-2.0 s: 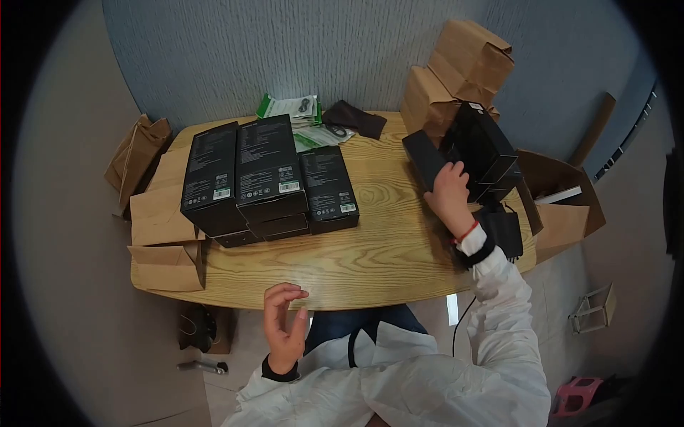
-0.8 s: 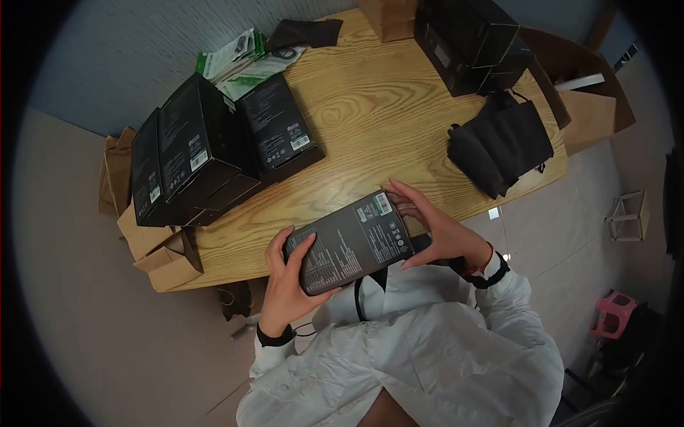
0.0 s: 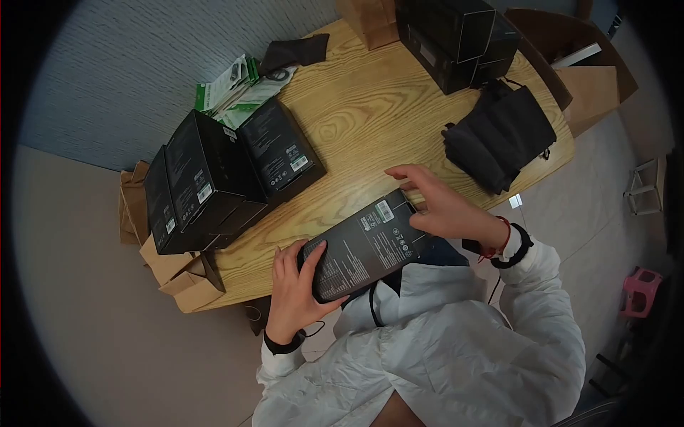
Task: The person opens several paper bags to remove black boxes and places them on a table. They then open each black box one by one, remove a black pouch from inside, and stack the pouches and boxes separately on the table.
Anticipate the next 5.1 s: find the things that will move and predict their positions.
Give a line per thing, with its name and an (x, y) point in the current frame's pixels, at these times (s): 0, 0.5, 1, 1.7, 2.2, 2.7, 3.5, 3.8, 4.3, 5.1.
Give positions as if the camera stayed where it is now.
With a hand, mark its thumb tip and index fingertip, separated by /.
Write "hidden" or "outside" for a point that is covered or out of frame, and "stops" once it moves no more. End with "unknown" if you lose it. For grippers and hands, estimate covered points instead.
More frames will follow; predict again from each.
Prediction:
black printed box sleeve: (355, 250) (311, 262) (294, 257) (275, 257) stops
black inner box with robot drawing: (409, 217) (399, 213) (384, 215) (361, 222) (361, 231) (370, 227) (374, 226) (372, 225) (367, 224) (377, 217)
black drawstring pouch: hidden hidden hidden hidden (360, 233) (378, 226) (381, 220) (383, 218) (476, 117) (500, 132)
left hand: (342, 296)/(321, 244) (297, 304)/(274, 255) (394, 270)/(360, 205) (352, 251)/(284, 212) (353, 256)/(286, 210) (351, 261)/(288, 211) (361, 253)/(290, 212) unknown
right hand: (414, 219)/(389, 173) (442, 189)/(419, 141) (436, 237)/(395, 167) (397, 207)/(391, 203) (407, 241)/(405, 239) (397, 217)/(382, 206) (394, 213)/(385, 208) (392, 205)/(381, 199) (557, 62)/(552, 51) (506, 155)/(515, 85)

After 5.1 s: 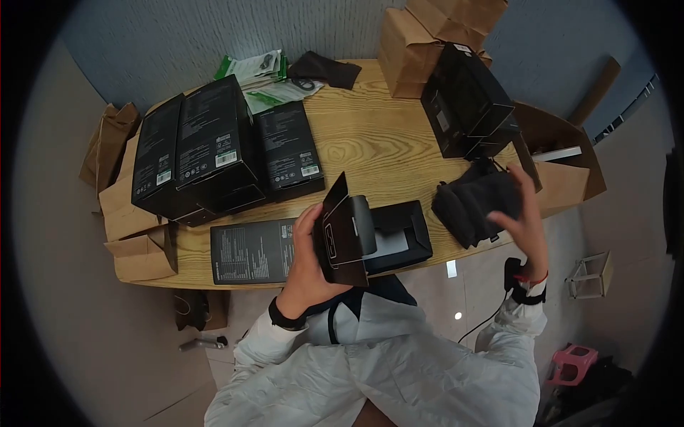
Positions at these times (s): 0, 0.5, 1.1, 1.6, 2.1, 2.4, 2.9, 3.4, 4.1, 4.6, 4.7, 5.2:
black printed box sleeve: (252, 252) (252, 252) (252, 252) (252, 252) (252, 252) (252, 252) (252, 252) (257, 259) (267, 262) (303, 254) (315, 257) (342, 247)
black inner box with robot drawing: (383, 237) (385, 232) (373, 232) (390, 233) (391, 237) (383, 238) (373, 243) (361, 248) (361, 257) (368, 260) hidden hidden
left hand: (359, 272)/(315, 206) (355, 270)/(312, 204) (346, 270)/(313, 208) (373, 275)/(363, 217) (371, 275)/(361, 218) (370, 274)/(365, 228) (340, 276)/(327, 232) (212, 263)/(212, 253) (210, 257)/(217, 249) (247, 261)/(242, 240) (263, 264)/(254, 238) (288, 266)/(278, 233)
right hand: (490, 215)/(511, 167) (401, 270)/(395, 227) (401, 225)/(400, 200) (432, 233)/(431, 191) (427, 231)/(429, 200) (421, 228)/(427, 197) (399, 275)/(415, 196) (394, 275)/(396, 209) (396, 279)/(389, 214) (366, 294)/(367, 225) (358, 296)/(356, 229) (383, 286)/(391, 212)

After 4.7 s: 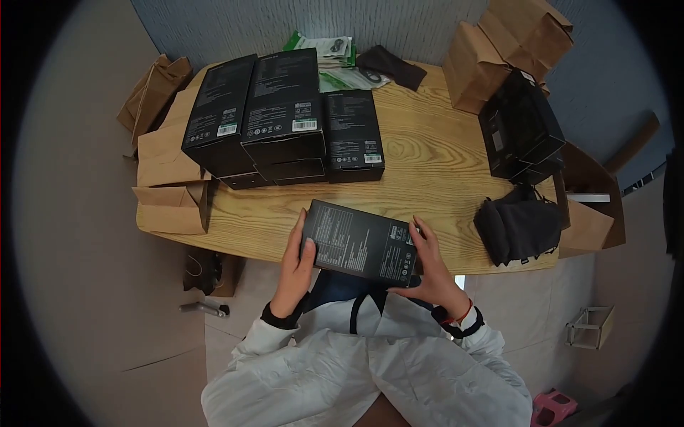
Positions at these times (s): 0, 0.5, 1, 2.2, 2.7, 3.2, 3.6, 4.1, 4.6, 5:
black printed box sleeve: (360, 243) (391, 239) (388, 259) (357, 111) stops
black printed box sleeve: (524, 118) (524, 118) (524, 118) (523, 114) (487, 184) (386, 249) (385, 251) (388, 253) (382, 230) (388, 232)
left hand: (310, 240)/(304, 212) (336, 247)/(331, 212) (338, 251)/(335, 214) (339, 252)/(341, 229) (344, 258)/(345, 232) (350, 260)/(340, 219) (360, 292)/(336, 217) (358, 280)/(340, 238) (345, 257)/(335, 222) (344, 251)/(336, 229)
right hand: (394, 290)/(410, 223) (425, 283)/(452, 213) (432, 279)/(424, 248) (528, 115)/(570, 103) (525, 223)/(541, 190) (424, 281)/(453, 234) (426, 279)/(448, 218) (449, 257)/(441, 224) (441, 239)/(443, 221) (431, 274)/(446, 214)

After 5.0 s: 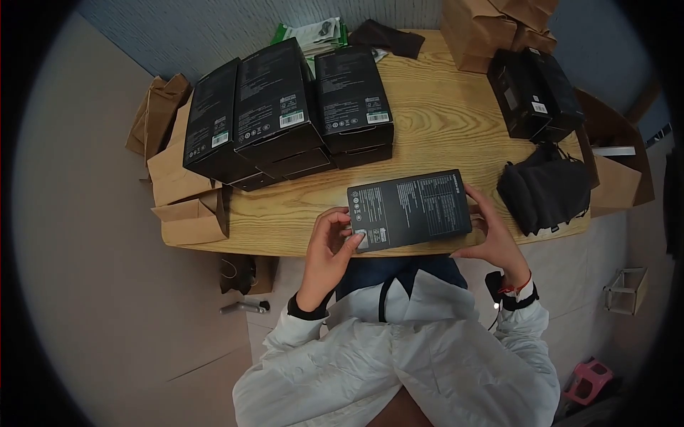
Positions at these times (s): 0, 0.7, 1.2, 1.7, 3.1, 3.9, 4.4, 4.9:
black inner box with robot drawing: hidden hidden hidden hidden hidden (449, 226) (437, 223) (447, 213)
black printed box sleeve: (409, 210) (433, 223) (433, 235) (420, 234) (417, 226) (360, 227) (319, 222) (291, 233)
left hand: (360, 238)/(348, 217) (389, 257)/(382, 224) (397, 277)/(379, 207) (395, 275)/(382, 209) (363, 229)/(358, 233) (306, 231)/(305, 237) (267, 221)/(267, 228) (415, 278)/(389, 195)
right hand: (453, 253)/(463, 186) (474, 254)/(501, 213) (485, 235)/(487, 215) (476, 234)/(476, 208) (478, 227)/(465, 185) (457, 263)/(459, 193) (477, 255)/(471, 186) (484, 261)/(508, 164)

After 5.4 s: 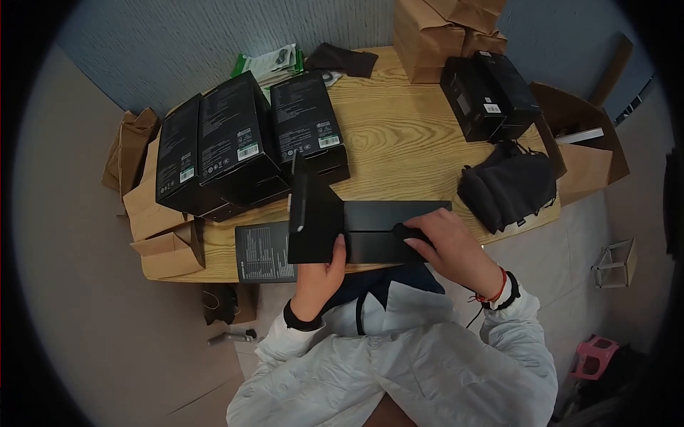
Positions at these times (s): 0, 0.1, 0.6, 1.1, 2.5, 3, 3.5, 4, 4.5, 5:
black inner box with robot drawing: (393, 232) (393, 231) (393, 236) (390, 223) (381, 223) (384, 221) (388, 222) stops
black drawstring pouch: hidden hidden (373, 236) (371, 220) (415, 195) (412, 192) (437, 171) (554, 155) (538, 180) (518, 186)
left hand: (342, 245)/(331, 220) (338, 244)/(335, 232) (338, 246)/(338, 237) (338, 242)/(336, 235) (337, 237)/(337, 235) (337, 237)/(338, 237) (337, 238)/(337, 235) (335, 237)/(337, 236) (333, 236)/(335, 233) (348, 245)/(332, 213)
right hand: (418, 237)/(414, 225) (416, 237)/(417, 226) (405, 250)/(392, 232) (392, 230)/(385, 201) (412, 222)/(399, 180) (419, 197)/(411, 155) (467, 143)/(451, 143) (608, 137)/(612, 97) (582, 156)/(578, 119) (426, 256)/(425, 194)

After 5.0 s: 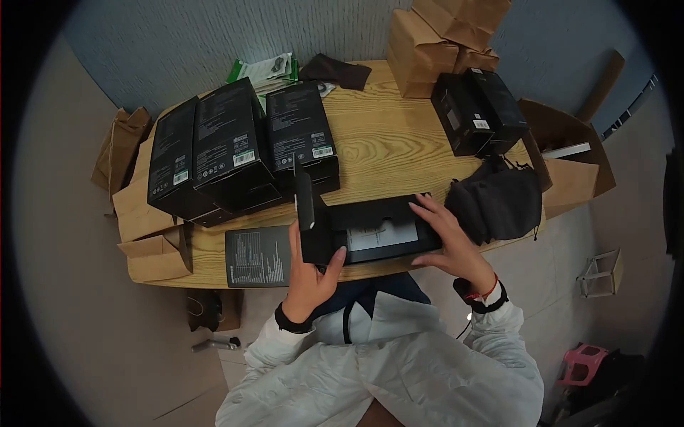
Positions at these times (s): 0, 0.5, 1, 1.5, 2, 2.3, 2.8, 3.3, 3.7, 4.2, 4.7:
black inner box with robot drawing: (382, 230) (395, 222) (388, 225) (381, 235) (361, 236) (383, 248) hidden hidden hidden hidden hidden
black printed box sleeve: (260, 257) (260, 257) (260, 257) (260, 257) (259, 255) (308, 255) (351, 264) (390, 146) (299, 98) (293, 109) (293, 109)
left hand: (339, 254)/(324, 222) (366, 265)/(368, 239) (366, 259)/(365, 238) (358, 266)/(357, 237) (213, 270)/(214, 261) (262, 267)/(250, 245) (301, 273)/(282, 235) (300, 280)/(284, 237) (298, 282)/(287, 248) (304, 279)/(295, 248) (313, 283)/(304, 251)
right hand: (415, 265)/(415, 205) (429, 245)/(446, 188) (424, 227)/(431, 199) (413, 223)/(411, 203) (397, 222)/(395, 197) (382, 238)/(389, 208) (393, 257)/(383, 240) (440, 170)/(413, 179) (330, 97)/(314, 114) (341, 98)/(361, 105) (459, 124)/(479, 112)

